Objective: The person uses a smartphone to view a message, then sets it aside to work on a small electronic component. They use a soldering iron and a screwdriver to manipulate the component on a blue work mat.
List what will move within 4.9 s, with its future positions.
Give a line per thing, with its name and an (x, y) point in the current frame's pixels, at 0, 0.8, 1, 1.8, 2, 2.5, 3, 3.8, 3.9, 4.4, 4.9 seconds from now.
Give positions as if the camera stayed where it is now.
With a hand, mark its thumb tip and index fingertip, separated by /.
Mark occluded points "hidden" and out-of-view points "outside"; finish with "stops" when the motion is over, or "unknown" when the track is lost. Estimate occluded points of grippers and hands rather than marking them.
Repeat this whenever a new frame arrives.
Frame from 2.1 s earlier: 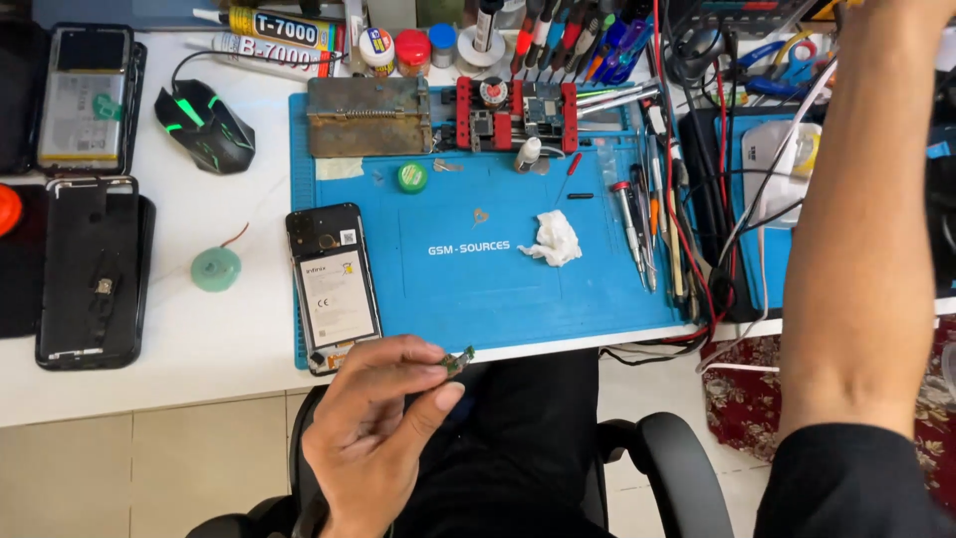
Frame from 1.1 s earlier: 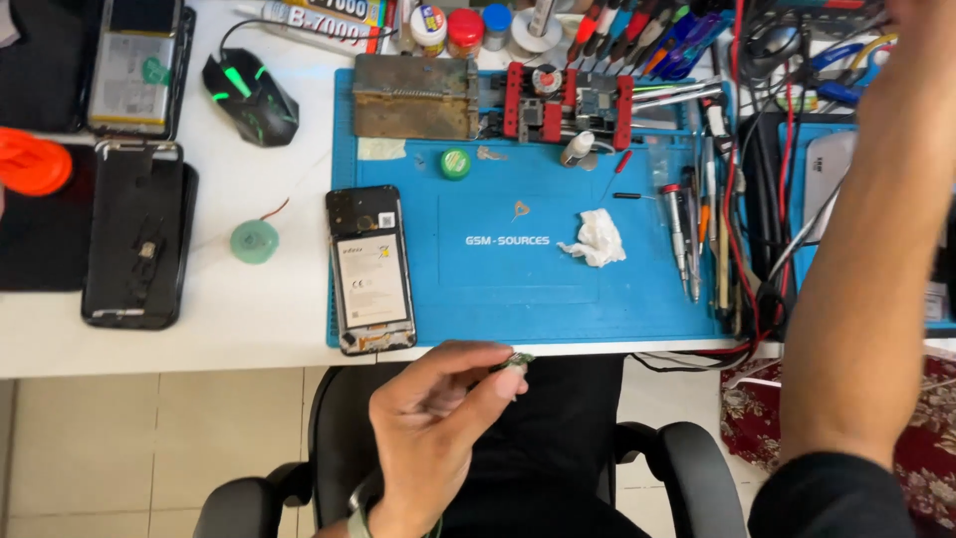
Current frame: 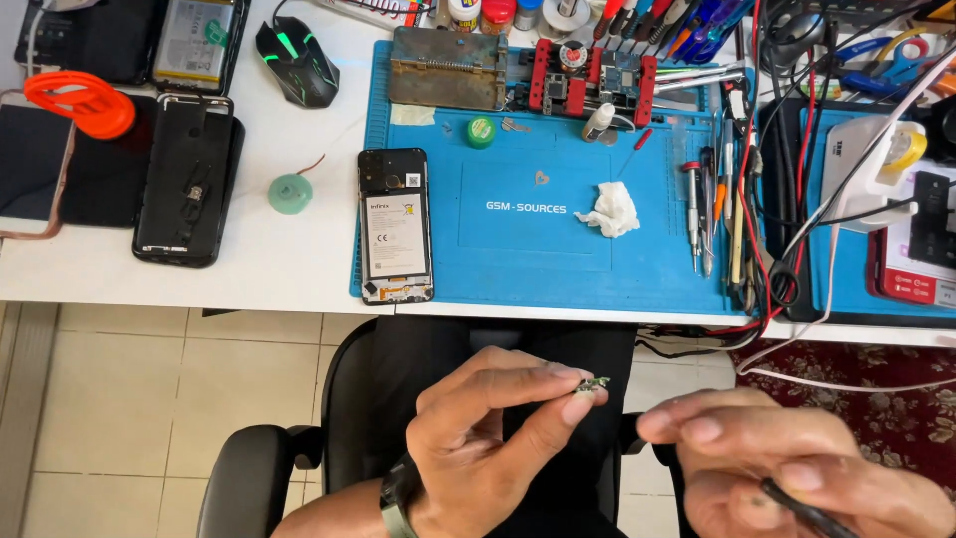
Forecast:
small green circuit board: (592, 386) (581, 394) (580, 392) (584, 387) (587, 382) (597, 388) (604, 388) (610, 389) (611, 390) (609, 384) (522, 278)
small black screwdriver: (799, 508) (693, 466) (687, 463) (690, 398) (694, 394) (735, 421) (734, 417) (735, 419) (735, 420) (733, 412) (648, 292)
left hand: (584, 403)/(569, 380) (570, 412)/(553, 385) (570, 410)/(553, 383) (576, 401)/(561, 378) (577, 396)/(565, 375) (580, 399)/(575, 390) (583, 400)/(581, 396) (584, 386)/(587, 382) (585, 387)/(587, 384) (574, 386)/(588, 381) (517, 290)/(521, 286)
right hand: (749, 468)/(766, 441) (637, 433)/(697, 433) (636, 432)/(689, 428) (640, 395)/(687, 376) (648, 393)/(692, 375) (677, 414)/(735, 400) (677, 405)/(737, 397) (679, 412)/(737, 399) (678, 414)/(735, 399) (673, 402)/(725, 388) (603, 252)/(590, 232)

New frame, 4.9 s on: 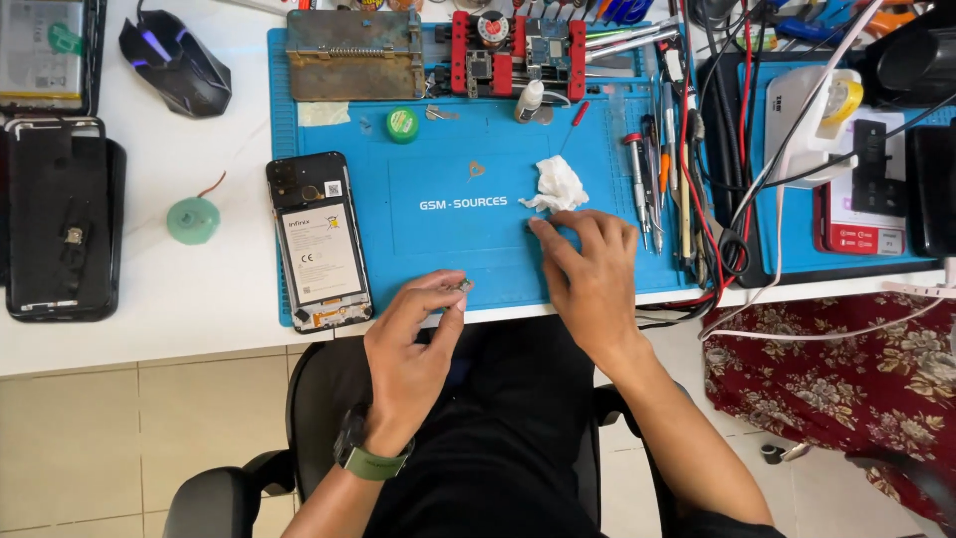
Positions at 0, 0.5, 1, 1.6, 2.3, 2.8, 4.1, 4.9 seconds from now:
small green circuit board: (462, 287) (441, 292) (438, 286) (444, 315) (484, 411) (499, 431) (508, 437) (499, 418)
small black screwdriver: (593, 294) (551, 225) stops
silver craft knife: (668, 120) (668, 120) (668, 120) (713, 98) (660, 388) (607, 535) (618, 527) (649, 489)
left hand: (458, 300)/(461, 296) (451, 289)/(445, 281) (450, 288)/(457, 281) (450, 325)/(450, 305) (486, 432)/(487, 402) (492, 452)/(484, 418) (495, 455)/(488, 436) (488, 434)/(481, 408)
right hand: (550, 242)/(533, 224) (630, 227)/(620, 212) (695, 121)/(689, 105) (726, 92)/(729, 93) (602, 341)/(599, 313) (565, 509)/(560, 480) (569, 505)/(559, 473) (585, 486)/(573, 457)

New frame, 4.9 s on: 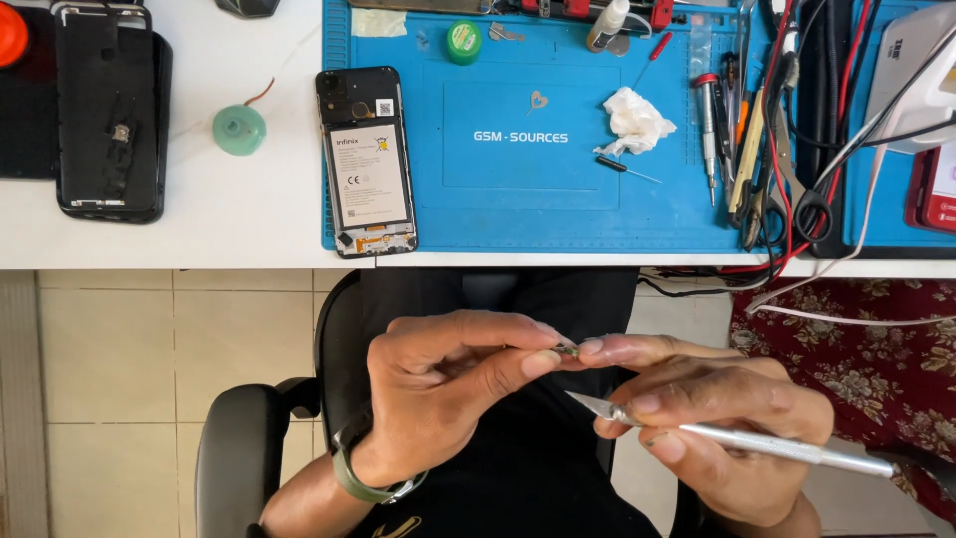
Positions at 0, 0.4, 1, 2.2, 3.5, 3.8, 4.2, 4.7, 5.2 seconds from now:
small green circuit board: (565, 351) (566, 349) (568, 349) (571, 347) (567, 345) (566, 346) (564, 354) (566, 344) (528, 271)
silver craft knife: (735, 436) (672, 466) (661, 472) (676, 463) (665, 464) (665, 465) (671, 470) (662, 474) (715, 407)
left hand: (551, 367)/(547, 339) (554, 368)/(548, 340) (548, 361)/(548, 346) (552, 362)/(549, 349) (549, 361)/(544, 336) (550, 365)/(546, 340) (544, 368)/(540, 348) (544, 358)/(546, 342) (527, 283)/(528, 265)
right hand: (654, 429)/(642, 399) (616, 440)/(614, 402) (595, 435)/(602, 400) (613, 426)/(617, 404) (595, 416)/(597, 386) (595, 414)/(593, 382) (597, 429)/(598, 396) (587, 424)/(591, 393) (624, 350)/(618, 328)

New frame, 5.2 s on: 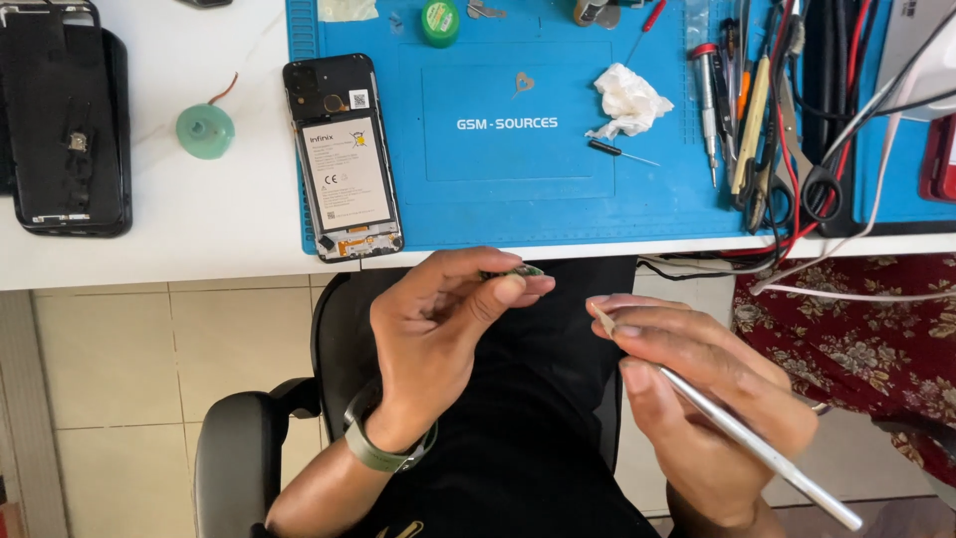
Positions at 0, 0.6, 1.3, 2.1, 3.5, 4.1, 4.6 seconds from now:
small green circuit board: (517, 272) (504, 213) (517, 222) (523, 222) (522, 230) (519, 228) (526, 240)
silver craft knife: (723, 418) (601, 259) (613, 240) (607, 237) (608, 229) (596, 253) (604, 258)
left hand: (517, 285)/(518, 265) (503, 230)/(495, 211) (510, 234)/(501, 216) (501, 230)/(499, 208) (498, 232)/(498, 215) (494, 228)/(500, 219) (499, 234)/(499, 224)
right hand: (623, 358)/(616, 332) (521, 230)/(523, 215) (532, 233)/(543, 232) (543, 241)/(559, 242) (542, 247)/(558, 241) (533, 246)/(549, 244) (548, 270)/(561, 259)

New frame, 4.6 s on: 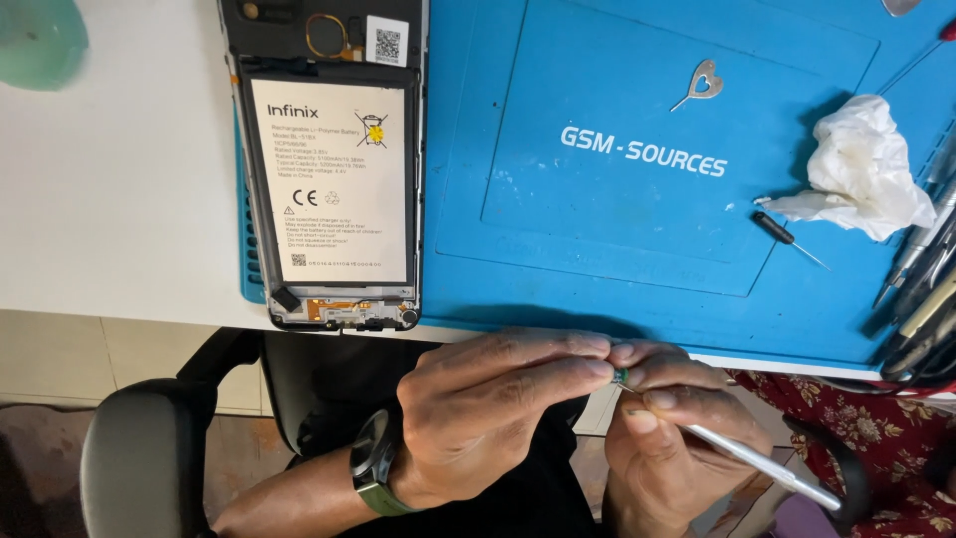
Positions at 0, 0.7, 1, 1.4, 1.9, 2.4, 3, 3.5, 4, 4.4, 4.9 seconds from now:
silver craft knife: (732, 447) (741, 464) (723, 471) (715, 481) (735, 468) (732, 450) (730, 436) (728, 446) (711, 464) (739, 448) (716, 445)
left hand: (587, 372)/(598, 370) (578, 377)/(595, 376) (583, 382)/(594, 377) (592, 383)/(603, 378) (579, 372)/(599, 370) (577, 372)/(595, 369) (576, 376)/(594, 373) (563, 372)/(590, 372) (566, 364)/(588, 365) (571, 374)/(590, 373) (560, 368)/(588, 366)
right hand: (630, 412)/(654, 402) (631, 414)/(653, 408) (619, 408)/(636, 408) (604, 402)/(621, 391) (633, 416)/(650, 407) (631, 415)/(647, 405) (624, 418)/(646, 401) (627, 415)/(647, 400) (615, 406)/(632, 401) (625, 416)/(640, 402) (630, 421)/(645, 404)

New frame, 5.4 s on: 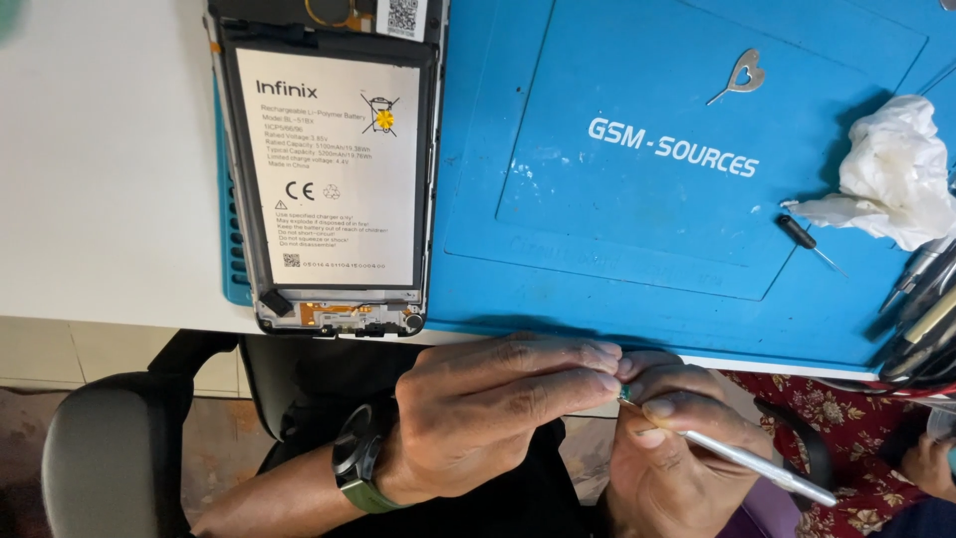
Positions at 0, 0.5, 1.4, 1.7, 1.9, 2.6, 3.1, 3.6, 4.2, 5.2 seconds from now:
small green circuit board: (624, 393) (623, 390) (626, 390) (630, 392) (631, 391) (637, 369) (634, 370) (633, 370) (628, 378) (651, 435)
silver craft knife: (733, 454) (721, 479) (747, 481) (746, 483) (747, 486) (751, 474) (749, 475) (757, 471) (770, 483) outside
left hand: (588, 380)/(608, 382) (594, 383)/(609, 383) (594, 393)/(613, 386) (595, 389)/(613, 384) (598, 386)/(617, 381) (616, 380)/(623, 357) (611, 380)/(620, 355) (608, 381)/(621, 361) (601, 377)/(616, 367) (633, 443)/(638, 407)
right hand: (632, 427)/(652, 411) (626, 414)/(642, 412) (628, 414)/(646, 410) (633, 416)/(653, 411) (631, 420)/(653, 415) (664, 409)/(679, 400) (657, 392)/(670, 393) (657, 396)/(673, 389) (639, 401)/(662, 397) (735, 499)/(752, 478)

